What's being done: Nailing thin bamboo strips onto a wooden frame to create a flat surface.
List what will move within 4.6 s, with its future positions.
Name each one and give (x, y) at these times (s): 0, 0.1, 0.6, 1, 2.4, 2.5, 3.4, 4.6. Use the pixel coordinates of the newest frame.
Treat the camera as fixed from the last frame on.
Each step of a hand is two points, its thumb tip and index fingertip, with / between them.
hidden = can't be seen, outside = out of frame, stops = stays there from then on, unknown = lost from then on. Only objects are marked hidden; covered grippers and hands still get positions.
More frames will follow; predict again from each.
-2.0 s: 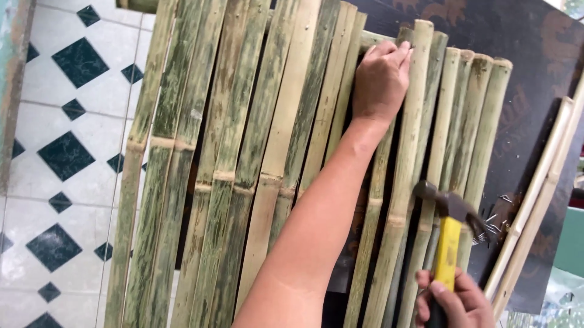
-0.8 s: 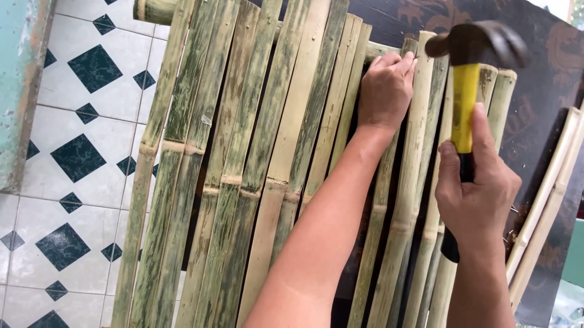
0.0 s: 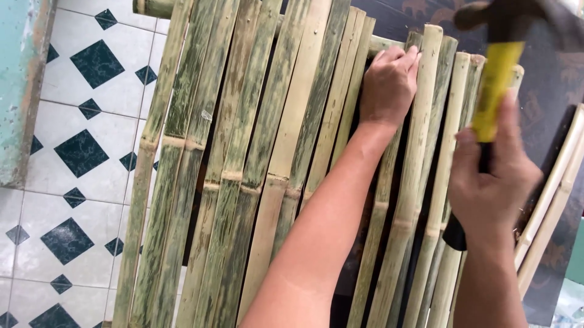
claw hammer with yellow and black handle: (493, 96) (464, 110) (473, 109) (513, 103) (479, 102) (473, 104) (488, 108) (478, 105)
right hand: (463, 136)/(503, 97) (452, 141)/(481, 100) (454, 141)/(489, 106) (483, 134)/(524, 102) (459, 133)/(495, 98) (454, 134)/(487, 100) (467, 137)/(505, 104) (455, 133)/(492, 101)

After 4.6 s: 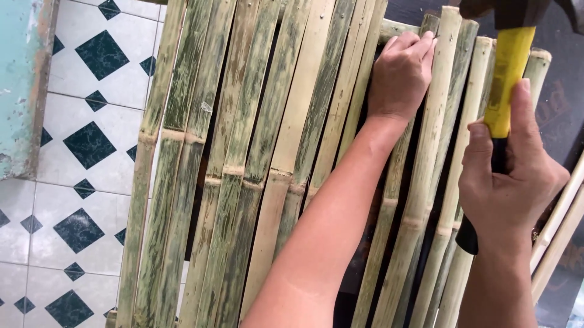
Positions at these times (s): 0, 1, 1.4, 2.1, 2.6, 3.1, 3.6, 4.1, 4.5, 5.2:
claw hammer with yellow and black handle: (505, 91) (518, 91) (507, 94) (524, 95) (544, 107) (523, 92) (513, 96) (512, 99) (497, 97) (510, 100)
right hand: (476, 123)/(522, 87) (485, 122)/(537, 85) (481, 129)/(528, 91) (497, 127)/(548, 92) (513, 126)/(567, 90) (490, 123)/(540, 90) (481, 129)/(525, 98) (482, 129)/(529, 100) (477, 128)/(519, 93) (480, 130)/(527, 101)

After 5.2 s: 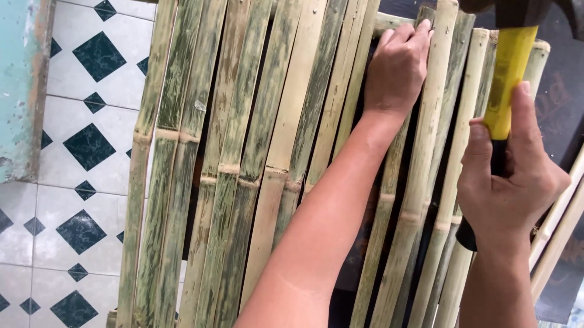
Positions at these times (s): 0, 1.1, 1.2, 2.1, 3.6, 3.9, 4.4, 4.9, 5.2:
claw hammer with yellow and black handle: (505, 91) (524, 90) (506, 83) (532, 92) (492, 86) (534, 95) (506, 88) (543, 122) (488, 93)
right hand: (475, 123)/(521, 92) (495, 117)/(549, 81) (478, 117)/(520, 77) (498, 122)/(555, 79) (469, 124)/(507, 84) (496, 120)/(500, 107) (479, 119)/(527, 85) (524, 121)/(505, 126) (467, 126)/(506, 87)

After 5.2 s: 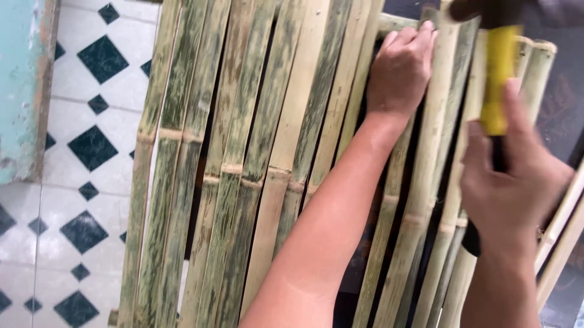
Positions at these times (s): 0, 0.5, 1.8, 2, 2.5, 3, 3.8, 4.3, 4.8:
claw hammer with yellow and black handle: (496, 89) (482, 92) (538, 99) (551, 120) (539, 98) (555, 144) (485, 93) (560, 147) (531, 101)
right hand: (474, 123)/(515, 83) (468, 120)/(501, 84) (505, 128)/(524, 105) (516, 128)/(507, 127) (503, 126)/(558, 90) (543, 123)/(522, 122) (468, 122)/(505, 89) (546, 135)/(525, 145) (499, 127)/(555, 93)

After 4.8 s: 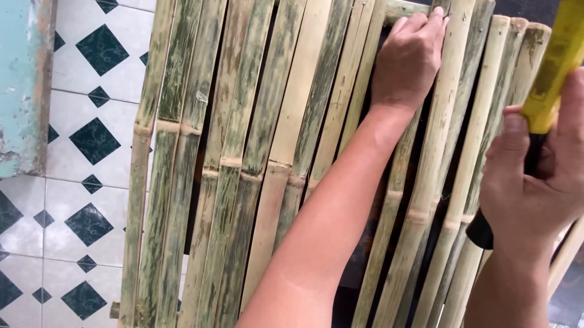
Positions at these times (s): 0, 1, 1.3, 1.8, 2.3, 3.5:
claw hammer with yellow and black handle: (547, 91) (518, 76) (523, 76) (567, 141) (554, 88) (557, 95)
right hand: (512, 119)/(574, 81) (489, 116)/(539, 74) (490, 112)/(539, 72) (556, 120)/(536, 118) (517, 114)/(583, 75) (521, 123)/(573, 85)

